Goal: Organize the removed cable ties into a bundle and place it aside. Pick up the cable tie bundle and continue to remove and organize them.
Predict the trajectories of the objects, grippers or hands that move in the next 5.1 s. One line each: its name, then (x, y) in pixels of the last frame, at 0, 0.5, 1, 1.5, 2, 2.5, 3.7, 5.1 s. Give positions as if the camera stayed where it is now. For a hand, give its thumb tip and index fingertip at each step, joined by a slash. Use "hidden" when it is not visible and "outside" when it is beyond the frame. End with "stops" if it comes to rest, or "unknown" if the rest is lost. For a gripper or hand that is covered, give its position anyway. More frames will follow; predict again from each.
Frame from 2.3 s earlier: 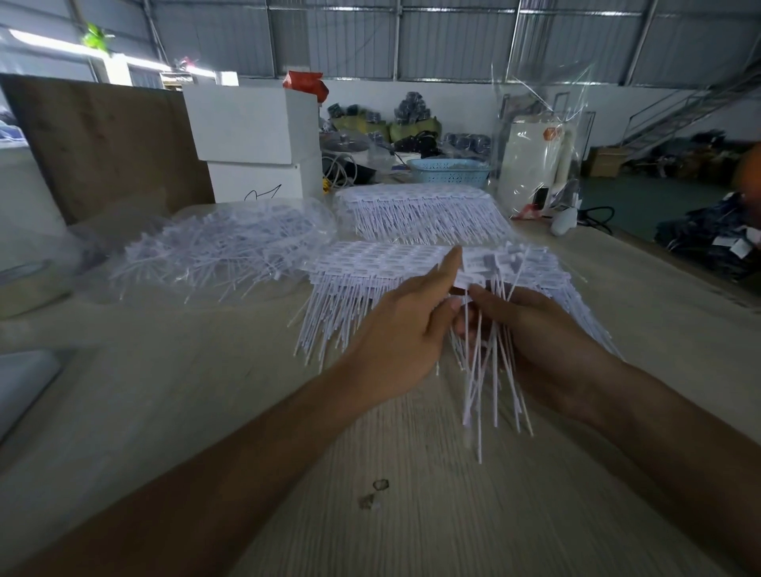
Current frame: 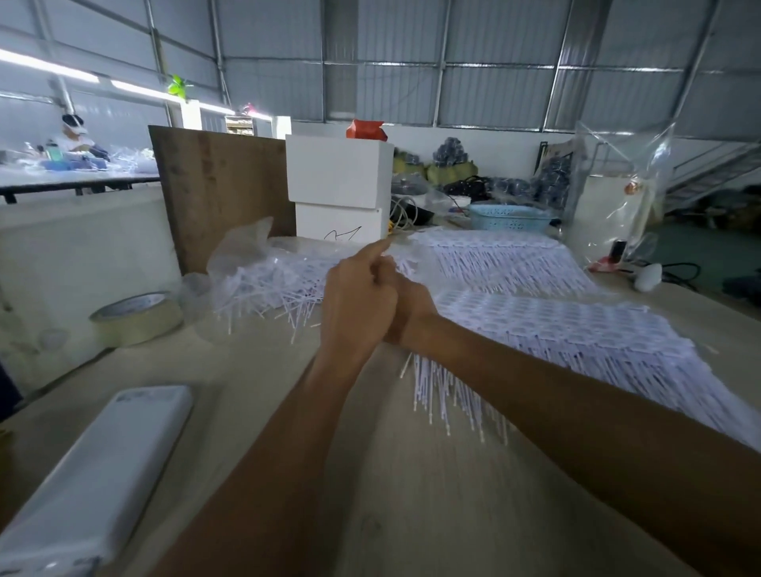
strip of joined white cable ties: hidden hidden hidden hidden (562, 343) (583, 328) (535, 380) (468, 391)
left hand: (380, 256)/(387, 235) (465, 329)/(465, 317) (443, 337)/(448, 331) (458, 341)/(452, 336) (472, 350)/(453, 358) (472, 340)/(463, 342) (524, 325)/(523, 305) (581, 385)/(587, 372)
right hand: (369, 300)/(367, 284) (654, 335)/(645, 340) (696, 363)/(696, 362) (678, 361)/(689, 349) (668, 362)/(674, 349) (715, 327)/(716, 311) (667, 353)/(655, 359) (644, 369)/(631, 368)

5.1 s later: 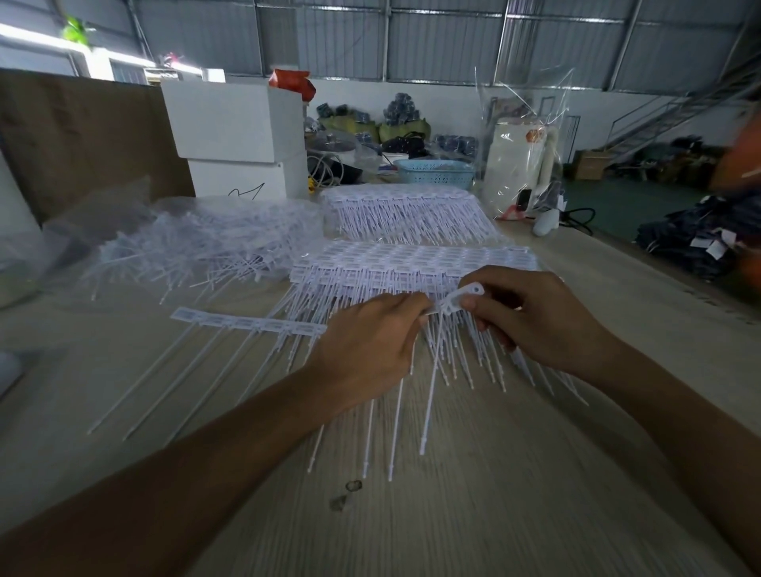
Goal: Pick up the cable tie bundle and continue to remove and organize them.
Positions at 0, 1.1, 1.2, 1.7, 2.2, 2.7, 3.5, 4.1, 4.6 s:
bunch of loose white cable ties: hidden hidden hidden hidden hidden hidden (429, 370) (464, 328) (443, 291)
left hand: (419, 316)/(429, 304) (437, 318)/(433, 301) (428, 315)/(433, 297) (412, 313)/(420, 305) (415, 310)/(424, 307) (407, 317)/(425, 315) (421, 319)/(425, 309) (422, 335)/(429, 314) (422, 310)/(432, 298)
right hand: (466, 295)/(458, 296) (439, 311)/(437, 324) (449, 305)/(451, 319) (451, 306)/(445, 306) (451, 313)/(444, 305) (453, 312)/(444, 310) (473, 321)/(460, 316) (451, 310)/(445, 315) (433, 314)/(419, 285)

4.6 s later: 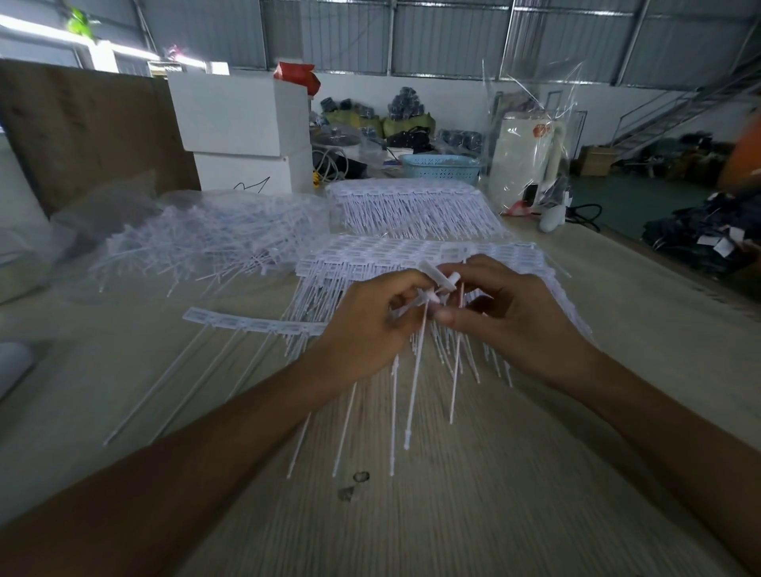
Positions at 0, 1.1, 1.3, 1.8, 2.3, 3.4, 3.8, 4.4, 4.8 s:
strip of joined white cable ties: (312, 330) (313, 325) (314, 323) (320, 317) (318, 320) (321, 320) (321, 318) (321, 315) (313, 321)
bunch of loose white cable ties: (452, 285) (462, 286) (449, 285) (462, 307) (449, 295) (460, 305) (462, 289) (490, 265) (477, 267)
left hand: (430, 305)/(440, 293) (444, 312)/(439, 295) (442, 310)/(440, 293) (434, 306)/(437, 304) (429, 310)/(432, 309) (437, 310)/(435, 314) (435, 304)/(437, 298) (437, 301)/(439, 272) (423, 301)/(431, 290)
right hand: (441, 308)/(427, 279) (464, 292)/(476, 260) (452, 306)/(437, 272) (461, 282)/(441, 306) (447, 307)/(432, 298) (449, 325)/(475, 338) (455, 296)/(449, 323) (457, 280)/(464, 301) (448, 288)/(459, 311)

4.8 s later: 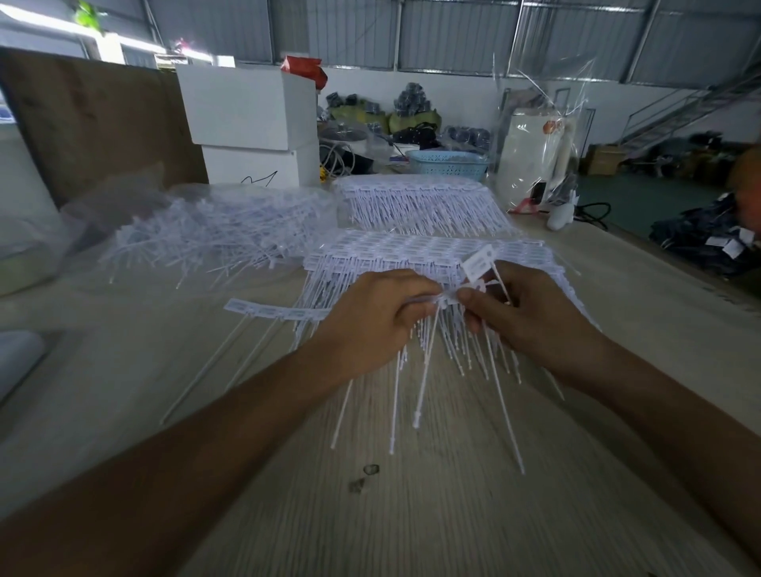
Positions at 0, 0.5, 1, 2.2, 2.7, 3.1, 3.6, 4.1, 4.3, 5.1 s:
strip of joined white cable ties: (321, 315) (322, 318) (329, 312) (331, 308) (404, 302) (404, 297) (405, 310) stops
bunch of loose white cable ties: (487, 264) (481, 283) (484, 275) (472, 278) (470, 279) (468, 283) (465, 285) (469, 292) (468, 292) (464, 281)
left hand: (431, 297)/(439, 286) (441, 308)/(448, 298) (441, 311)/(448, 291) (445, 300)/(453, 275) (427, 317)/(436, 289) (423, 303)/(430, 292) (429, 310)/(434, 305) (439, 319)/(450, 298) (428, 303)/(443, 297) (444, 326)/(444, 297)
right hand: (457, 285)/(469, 308) (469, 286)/(470, 296) (472, 281)/(479, 292) (456, 280)/(452, 313) (461, 282)/(454, 311) (454, 292)/(452, 312) (451, 303)/(452, 312) (459, 303)/(472, 321) (463, 304)/(467, 328) (455, 294)/(454, 317)

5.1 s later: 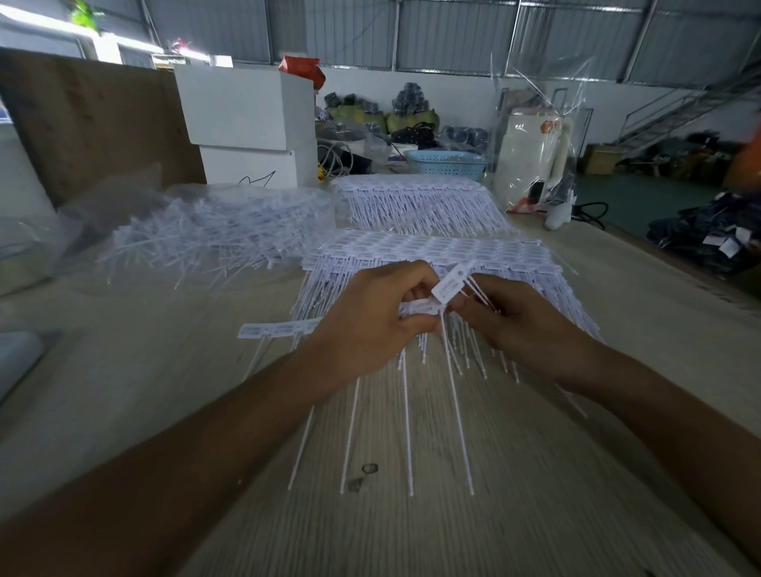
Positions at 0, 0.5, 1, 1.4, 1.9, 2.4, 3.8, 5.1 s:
strip of joined white cable ties: (407, 309) (413, 313) (407, 306) (405, 300) (408, 298) (408, 301) (413, 302) (424, 301)
bunch of loose white cable ties: (461, 281) (463, 286) (478, 274) (472, 274) stops
left hand: (441, 326)/(441, 296) (450, 324)/(433, 295) (451, 317)/(442, 279) (439, 318)/(436, 290) (425, 301)/(428, 293) (423, 300)/(430, 301) (443, 314)/(427, 296) (425, 290)/(429, 292)
right hand: (453, 293)/(451, 316) (438, 307)/(435, 332) (456, 284)/(456, 313) (458, 283)/(460, 316) (456, 290)/(459, 318) (455, 294)/(457, 310) (446, 283)/(471, 317) (452, 288)/(478, 318)

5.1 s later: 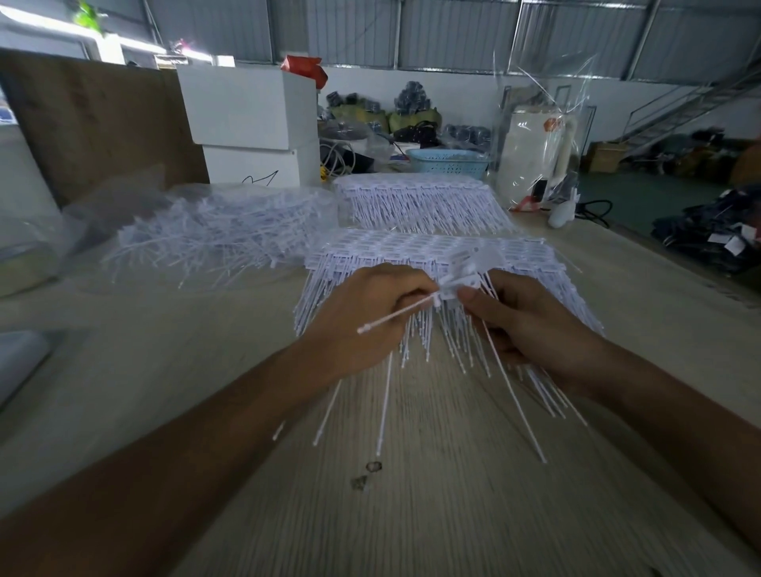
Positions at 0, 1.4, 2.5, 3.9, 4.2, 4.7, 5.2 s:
left hand: (430, 288)/(434, 291) (449, 314)/(444, 294) (427, 292)/(431, 290) (437, 293)/(443, 273) (430, 297)/(441, 297) (431, 300)/(446, 286) (435, 307)/(441, 238)
right hand: (457, 286)/(483, 316) (458, 290)/(462, 325) (460, 285)/(463, 314) (452, 296)/(457, 317) (470, 298)/(469, 309) (478, 284)/(486, 316) (473, 306)/(483, 288)

